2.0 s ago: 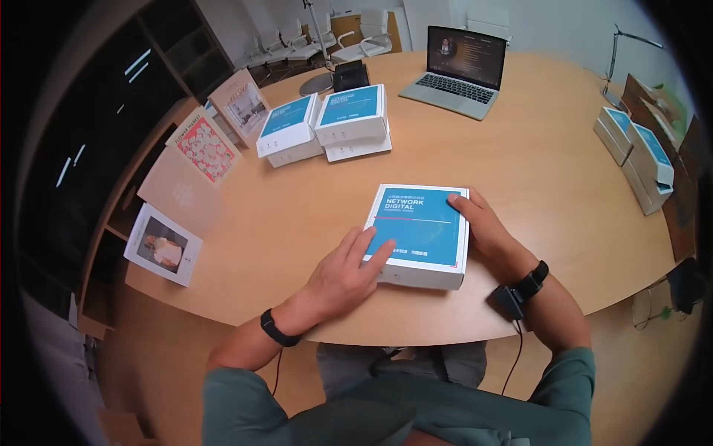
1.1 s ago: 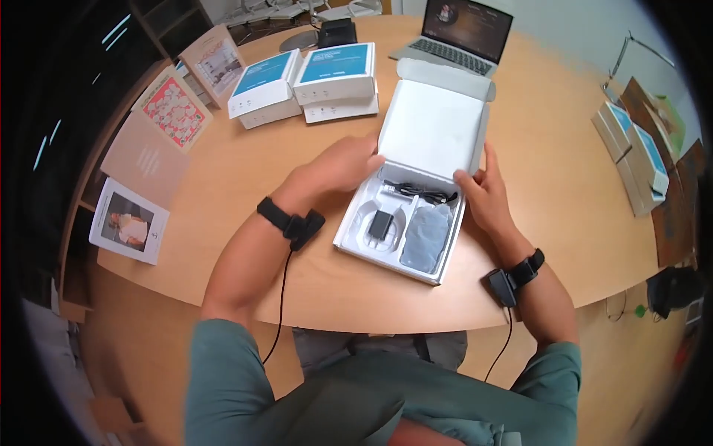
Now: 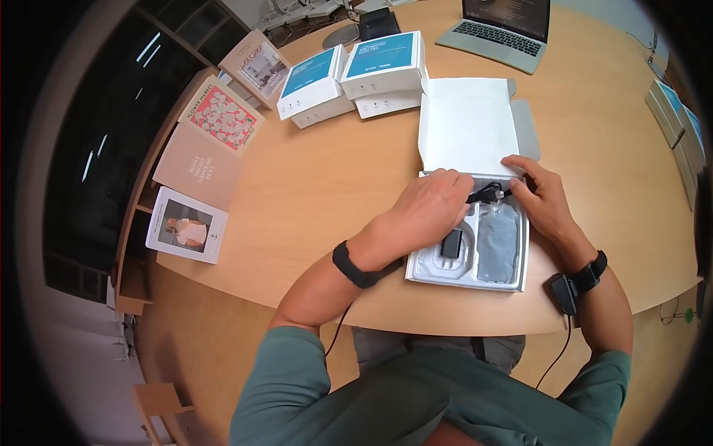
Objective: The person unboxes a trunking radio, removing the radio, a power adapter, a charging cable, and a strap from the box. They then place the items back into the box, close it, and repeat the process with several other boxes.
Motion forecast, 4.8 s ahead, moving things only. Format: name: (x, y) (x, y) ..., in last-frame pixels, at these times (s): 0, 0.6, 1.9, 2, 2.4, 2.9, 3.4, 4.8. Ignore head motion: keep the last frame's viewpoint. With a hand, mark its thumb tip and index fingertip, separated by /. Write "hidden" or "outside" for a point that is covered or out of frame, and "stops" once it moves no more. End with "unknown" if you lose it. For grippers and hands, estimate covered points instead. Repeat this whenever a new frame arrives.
coiled black charging cable: (485, 194) (314, 149) hidden hidden hidden (306, 166) stops
slim white packet: hidden (469, 203) (332, 159) (326, 164) (326, 155) (324, 165) stops
black wrist strap: hidden (493, 216) (493, 216) (493, 216) (493, 216) (504, 203) (360, 140) (343, 157)
black power adapter: (451, 243) (451, 243) (451, 243) (451, 243) (451, 243) (451, 243) (451, 243) (303, 172)
left hand: (464, 206)/(460, 193) (316, 161)/(306, 169) (331, 167)/(329, 162) (325, 170)/(322, 167) (316, 160)/(309, 159) (442, 205)/(445, 204) (335, 164)/(329, 168) (312, 177)/(298, 176)

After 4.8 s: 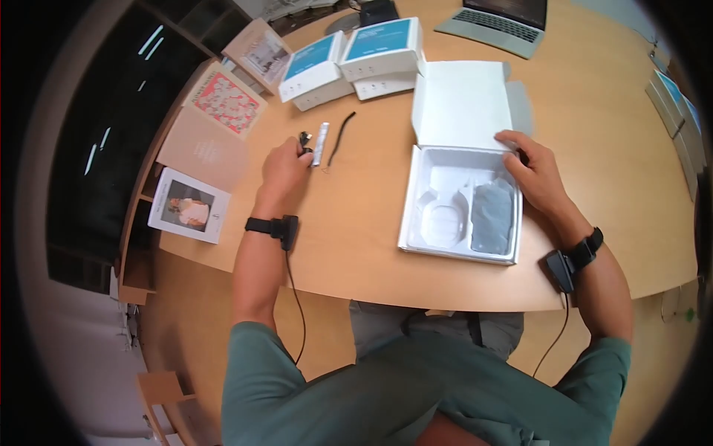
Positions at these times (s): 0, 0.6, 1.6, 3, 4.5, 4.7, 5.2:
white and teal radio box: (462, 196) (468, 196) (464, 196) (462, 174) (460, 186) (465, 188) (454, 170)
radio in plastic sleeve: (492, 217) (495, 217) (265, 211) stops
left hand: (309, 156)/(297, 155) (492, 218)/(493, 187) (264, 199)/(266, 191) (418, 144)/(416, 126) (417, 152)/(418, 130) (410, 162)/(421, 133) (427, 150)/(425, 122)
right hand: (508, 157)/(499, 139) (508, 157)/(500, 140) (506, 154)/(497, 140) (521, 162)/(510, 125) (505, 166)/(506, 135) (529, 161)/(504, 141) (523, 145)/(510, 124)

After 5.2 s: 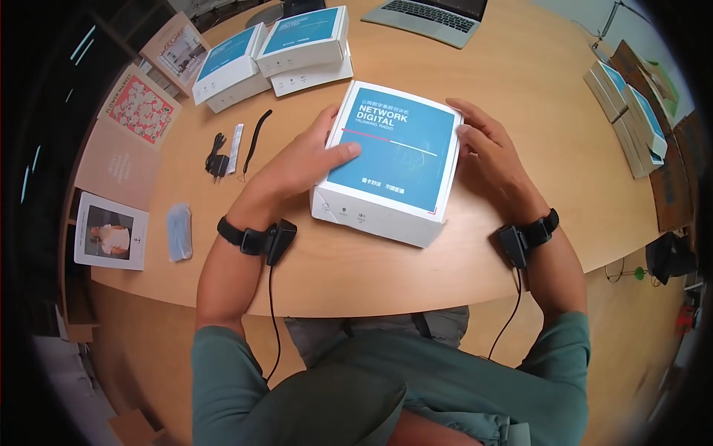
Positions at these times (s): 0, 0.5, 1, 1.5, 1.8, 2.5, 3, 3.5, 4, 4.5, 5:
white and teal radio box: (387, 162) (392, 145) (415, 143) (403, 108) (399, 107) (401, 111) (443, 133) (543, 127) (612, 153) stops
left hand: (356, 142)/(352, 112) (309, 97)/(313, 50) (379, 175)/(406, 158) (295, 113)/(310, 77) (285, 94)/(301, 74) (338, 132)/(333, 80) (376, 187)/(393, 155) (357, 192)/(360, 158) (358, 194)/(355, 169) (320, 86)/(313, 44) (309, 60)/(314, 34)
right hand: (461, 130)/(446, 109) (458, 156)/(454, 108) (442, 164)/(451, 116) (438, 152)/(458, 105) (438, 154)/(459, 104) (452, 146)/(457, 97) (436, 156)/(429, 115) (514, 151)/(514, 112) (601, 170)/(605, 143) (439, 166)/(425, 151) (443, 154)/(429, 150)

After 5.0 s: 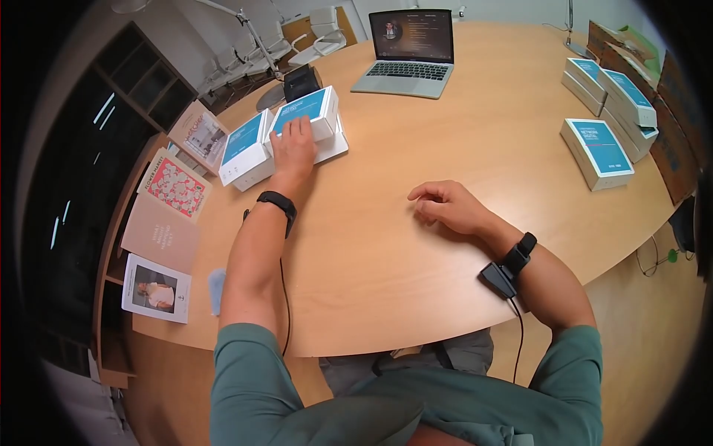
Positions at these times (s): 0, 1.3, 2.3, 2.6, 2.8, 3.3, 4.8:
white and teal radio box: (305, 114) (368, 232) (380, 240) (380, 241) (378, 243) (372, 242) (275, 287)
coiled black charging cable: hidden (348, 214) (348, 214) (374, 224) (372, 224) (274, 185) (264, 212)
slim white packet: hidden hidden (349, 227) (349, 227) (349, 227) (349, 227) (290, 203)
left hand: (307, 141)/(306, 118) (319, 210)/(317, 201) (349, 229)/(348, 223) (372, 235)/(377, 225) (371, 231)/(371, 221) (274, 193)/(267, 189) (363, 362)/(363, 356)
right hand: (421, 205)/(411, 203) (411, 213)/(409, 168) (428, 181)/(424, 151) (426, 186)/(417, 165) (425, 193)/(419, 181) (423, 198)/(418, 183) (302, 193)/(306, 188)

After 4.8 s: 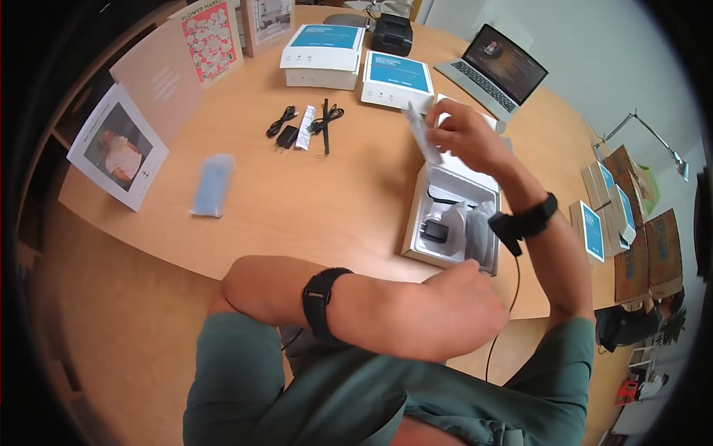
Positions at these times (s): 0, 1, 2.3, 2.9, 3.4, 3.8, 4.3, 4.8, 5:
white and teal radio box: (455, 210) (455, 210) (455, 210) (455, 210) (455, 210) (455, 210) (455, 210) (484, 216) (478, 214)
slim white packet: (421, 134) (340, 134) stops
black power adapter: (435, 231) (435, 231) hidden (455, 183) (369, 143) (358, 137) stops
left hand: (459, 324)/(467, 318) (461, 202)/(462, 178) (451, 197)/(465, 162) (468, 277)/(470, 270) (463, 293)/(465, 285) (452, 246)/(466, 220) (464, 224)/(470, 197) (457, 213)/(455, 192) (459, 218)/(461, 196)
right hand: (429, 132)/(431, 130) (454, 194)/(451, 192) (412, 160)/(404, 136) (453, 201)/(446, 166) (360, 147)/(370, 131) (397, 138)/(402, 127) (480, 257)/(479, 211) (480, 263)/(485, 215) (477, 264)/(483, 214)

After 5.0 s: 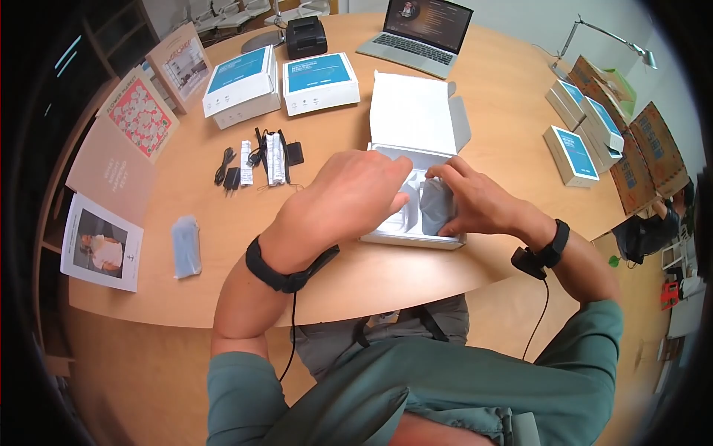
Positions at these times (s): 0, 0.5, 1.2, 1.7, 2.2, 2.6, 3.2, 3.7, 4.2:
radio in plastic sleeve: (436, 204) (456, 165) (225, 218) (197, 220) (201, 213) stops
left hand: (399, 200)/(395, 177) (440, 205)/(435, 157) (233, 239)/(210, 222) (206, 242)/(180, 228) (323, 211)/(316, 186) (368, 137)/(357, 130) (368, 145)/(357, 136) (371, 168)/(367, 150) (402, 157)/(395, 148)
right hand: (446, 236)/(435, 183) (447, 190)/(454, 152) (472, 149)/(463, 133) (466, 151)/(459, 140) (458, 151)/(463, 130) (454, 152)/(452, 125) (470, 154)/(453, 126) (455, 171)/(448, 142) (470, 139)/(461, 123)

